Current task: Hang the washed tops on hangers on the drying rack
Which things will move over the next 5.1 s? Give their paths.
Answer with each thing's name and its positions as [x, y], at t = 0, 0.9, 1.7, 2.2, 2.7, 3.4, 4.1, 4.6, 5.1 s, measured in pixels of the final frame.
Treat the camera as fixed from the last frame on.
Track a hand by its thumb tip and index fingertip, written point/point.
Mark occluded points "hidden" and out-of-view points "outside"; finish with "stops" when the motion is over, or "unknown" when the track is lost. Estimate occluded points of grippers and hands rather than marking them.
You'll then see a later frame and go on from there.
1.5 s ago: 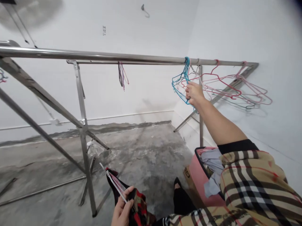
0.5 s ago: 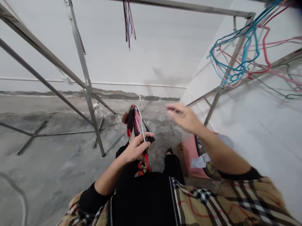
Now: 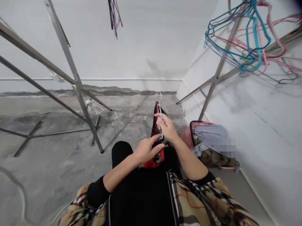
red patterned top: [157, 141] [171, 162] [162, 159] [161, 157] [160, 157] [149, 123] [168, 149] [159, 154] [160, 154]
white wire hanger: [160, 116] [169, 148] [170, 153] [194, 151] [182, 136] [186, 135] [192, 133] [185, 161] [168, 151]
right hand: [157, 117]/[154, 116] [177, 153]/[174, 153] [179, 153]/[180, 160] [207, 141]/[201, 145] [185, 142]/[183, 138] unknown

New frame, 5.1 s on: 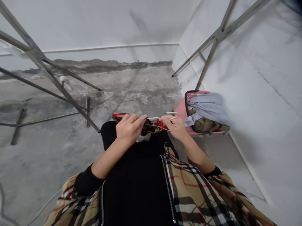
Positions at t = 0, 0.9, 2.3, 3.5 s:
red patterned top: [147, 126] [139, 128] [143, 122] [144, 116]
white wire hanger: [156, 122] [156, 108] [141, 101] [156, 85]
left hand: [144, 119]/[146, 116] [128, 115]/[131, 110] [116, 109]/[118, 106] [90, 95]/[83, 88]
right hand: [164, 119]/[161, 126] [160, 129]/[159, 127] [179, 106]/[173, 104] [191, 96]/[187, 97]

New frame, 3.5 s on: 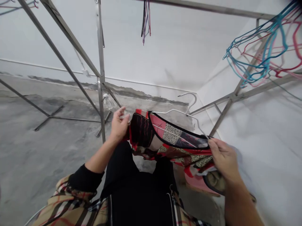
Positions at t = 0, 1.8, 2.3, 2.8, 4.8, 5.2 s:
red patterned top: [168, 144] [86, 68] [87, 74] [105, 87] stops
white wire hanger: [178, 122] outside outside hidden hidden hidden
light grey hooded top: [227, 158] [227, 158] [227, 158] [227, 158] [248, 147] [180, 156]
left hand: [130, 115]/[127, 109] outside/[24, 21] [35, 2]/[41, 28] [152, 108]/[151, 97] [192, 146]/[196, 154] [163, 128]/[171, 131]

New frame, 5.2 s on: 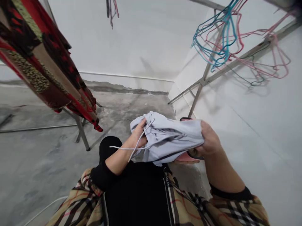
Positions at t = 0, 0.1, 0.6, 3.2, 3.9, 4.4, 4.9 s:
light grey hooded top: [168, 137] [162, 142] [155, 140] hidden [156, 130] [162, 131] [157, 134]
blue hanger with orange tip: hidden hidden hidden [199, 47] [148, 112] [171, 110] [170, 123]
left hand: [149, 116]/[156, 118] [146, 114]/[153, 116] [164, 131]/[163, 131] unknown
right hand: [195, 123]/[187, 125] [186, 136]/[179, 139] [160, 151]/[164, 135] [211, 85]/[205, 86] [158, 127]/[158, 126] [172, 122]/[171, 120] [172, 130]/[172, 128]

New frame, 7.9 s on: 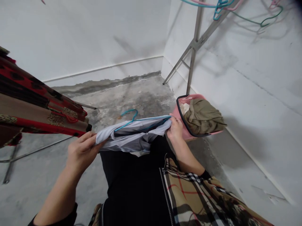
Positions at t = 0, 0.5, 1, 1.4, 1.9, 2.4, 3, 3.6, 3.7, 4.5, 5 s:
light grey hooded top: [134, 135] [128, 131] [127, 126] [125, 125] [129, 129] [126, 126] [130, 126] [139, 124] [140, 122] [137, 123] [143, 120]
blue hanger with orange tip: [133, 122] [121, 112] [119, 104] [116, 106] [126, 107] [111, 99] [118, 107] [135, 92] [148, 85] [157, 84] [164, 82]
left hand: [103, 138]/[104, 140] [99, 132]/[96, 138] [92, 124]/[92, 123] [90, 126]/[90, 128] [96, 126]/[96, 128] [86, 122]/[87, 118] [92, 127]/[93, 127] unknown
right hand: [169, 117]/[170, 115] [167, 120]/[165, 113] [170, 102]/[166, 98] [172, 101]/[169, 97] [166, 98]/[162, 91] [170, 101]/[165, 98] [169, 90]/[165, 92] [173, 100]/[171, 101] [181, 98]/[180, 98] [179, 104]/[178, 104] [185, 105]/[183, 104]

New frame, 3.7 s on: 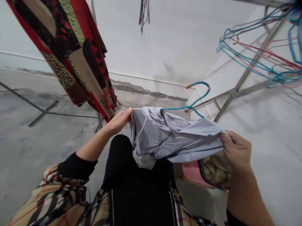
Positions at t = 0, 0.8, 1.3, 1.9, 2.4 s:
light grey hooded top: [172, 135] [168, 135] [173, 135] [168, 138] [140, 79]
blue hanger with orange tip: [190, 109] [195, 111] [202, 113] [183, 108] outside
left hand: [133, 108]/[139, 115] [138, 123]/[140, 121] [140, 106]/[141, 107] [139, 108]/[138, 100] [132, 120]/[127, 110]
right hand: [218, 134]/[215, 133] [212, 138]/[208, 137] [217, 142]/[213, 139] [210, 135]/[208, 133] outside/[182, 28]

